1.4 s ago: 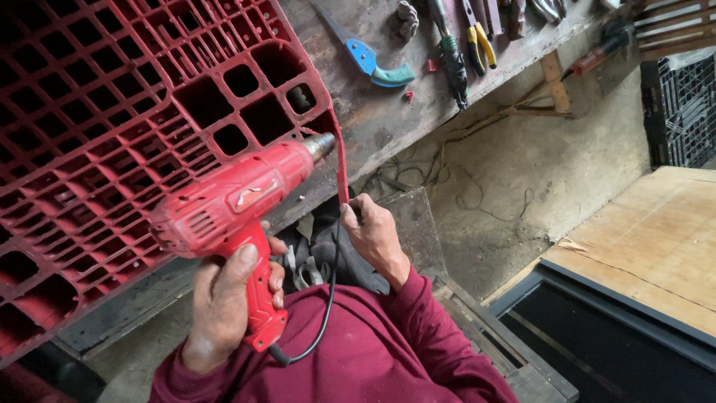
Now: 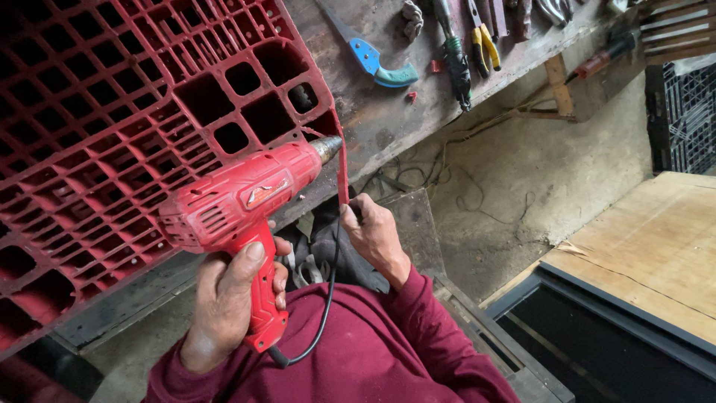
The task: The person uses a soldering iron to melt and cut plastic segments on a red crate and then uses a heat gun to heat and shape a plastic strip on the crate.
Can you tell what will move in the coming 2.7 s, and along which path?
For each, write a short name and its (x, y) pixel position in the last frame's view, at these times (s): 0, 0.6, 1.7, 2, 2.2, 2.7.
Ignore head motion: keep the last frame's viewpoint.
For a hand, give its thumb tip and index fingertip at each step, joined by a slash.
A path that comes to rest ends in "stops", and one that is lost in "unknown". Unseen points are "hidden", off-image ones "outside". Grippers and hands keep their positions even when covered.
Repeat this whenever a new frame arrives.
red heat gun: (244, 204) (243, 206) (268, 202) (416, 187) (456, 198) (465, 150)
red plastic strip: (342, 172) (342, 173) (358, 158) (358, 158) (358, 158) (351, 142)
left hand: (255, 244)/(269, 224) (252, 246)/(266, 230) (296, 252)/(306, 241) (418, 251)/(408, 211) (424, 267)/(421, 210) (373, 182)/(343, 182)
right hand: (343, 208)/(350, 208) (343, 206)/(349, 206) (365, 242)/(363, 230) (402, 248)/(388, 229) (430, 243)/(419, 217) (488, 174)/(464, 191)

